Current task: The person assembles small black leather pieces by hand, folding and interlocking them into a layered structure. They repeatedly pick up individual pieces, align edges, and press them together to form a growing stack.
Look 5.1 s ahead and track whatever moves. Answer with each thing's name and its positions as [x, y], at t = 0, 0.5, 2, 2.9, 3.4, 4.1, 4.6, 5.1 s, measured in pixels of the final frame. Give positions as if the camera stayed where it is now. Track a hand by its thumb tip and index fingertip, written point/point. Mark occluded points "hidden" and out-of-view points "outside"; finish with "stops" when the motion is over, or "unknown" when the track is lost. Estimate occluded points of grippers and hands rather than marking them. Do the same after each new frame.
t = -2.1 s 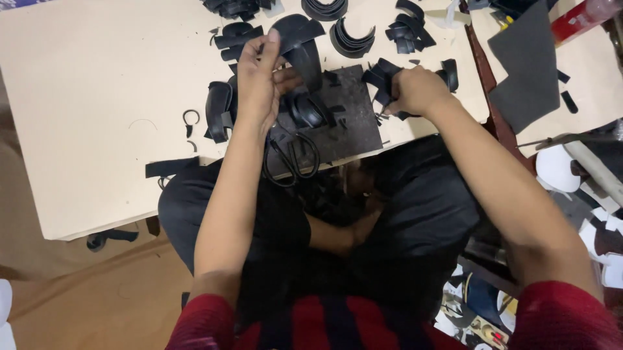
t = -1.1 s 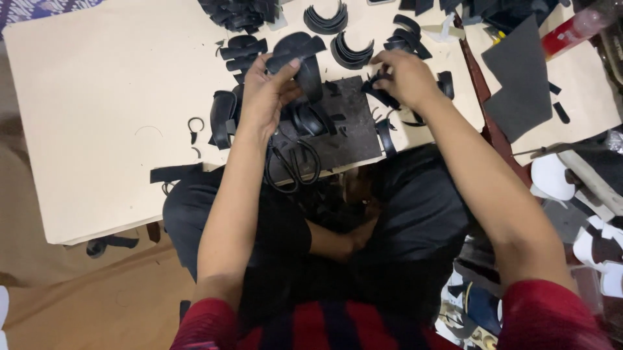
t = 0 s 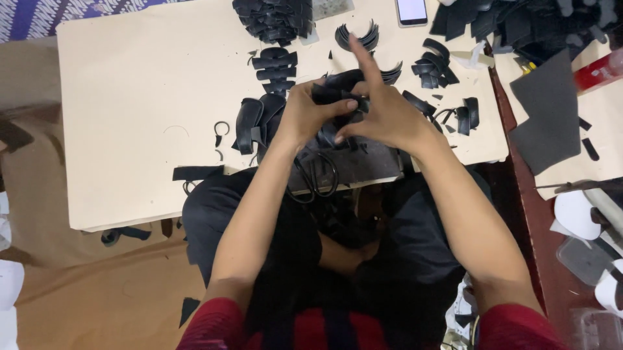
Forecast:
black leather sandal upper with central tongue: [339, 86] [333, 72] [328, 60] [335, 69] [340, 74] [340, 70] [338, 75] [334, 75]
black leather cross strap: [349, 99] [355, 86] [379, 78] [385, 81] [395, 77] [388, 82] [385, 84] [383, 84]
left hand: [355, 102]/[348, 93] [345, 90]/[340, 77] [334, 86]/[329, 77] [340, 88]/[338, 76] [351, 99]/[343, 81] [351, 92]/[340, 75] [325, 76]/[323, 82] [327, 70]/[319, 75]
right hand: [332, 136]/[352, 37] [374, 93]/[377, 73] [365, 79]/[377, 73] [353, 75]/[367, 66] [357, 75]/[367, 74] [356, 78]/[372, 87] [352, 88]/[368, 91] [354, 84]/[364, 100]

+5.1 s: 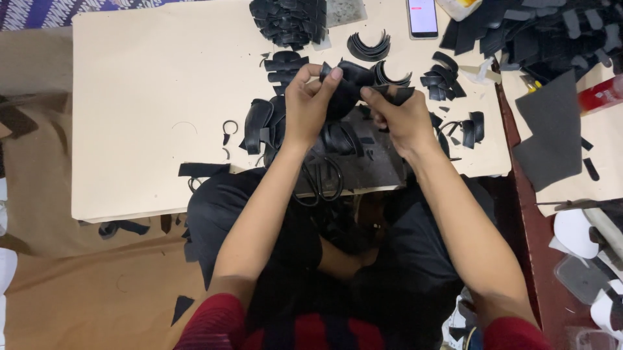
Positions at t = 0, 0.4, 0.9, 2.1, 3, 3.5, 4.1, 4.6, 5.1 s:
black leather cross strap: [394, 93] [394, 92] [395, 91] [390, 97] [387, 96] [384, 101] stops
left hand: [341, 76]/[332, 81] [342, 85]/[324, 90] [356, 95]/[348, 92] [356, 90]/[353, 89] [344, 92]/[344, 87] [358, 97]/[352, 88] [349, 93]/[347, 91] [355, 98]/[357, 97] [359, 96]/[366, 88]
right hand: [366, 92]/[375, 108] [369, 88]/[383, 107] [369, 95]/[386, 76] [360, 95]/[364, 93] [385, 99]/[382, 65] [368, 90]/[374, 83] [364, 93]/[361, 89] [364, 95]/[369, 90] [357, 100]/[366, 92]

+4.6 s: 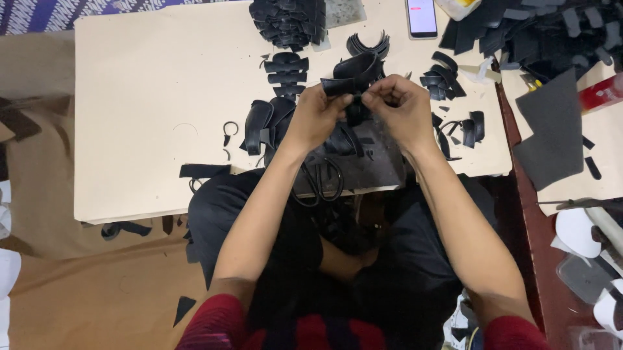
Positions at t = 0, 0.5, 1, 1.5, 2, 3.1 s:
black leather sandal upper with central tongue: [353, 77] [358, 80] [358, 77] [362, 75] [365, 63] [364, 61]
black leather cross strap: [380, 99] [379, 101] [379, 101] [376, 100] [370, 87] [368, 81]
left hand: [353, 97]/[355, 96] [357, 96]/[364, 87] [347, 94]/[347, 88] [352, 100]/[353, 94] [350, 88]/[354, 86] [345, 80]/[341, 80]
right hand: [362, 94]/[367, 89] [356, 99]/[365, 91] [361, 94]/[363, 94] [365, 100]/[371, 92] [371, 91]/[369, 81] [368, 82]/[366, 79]

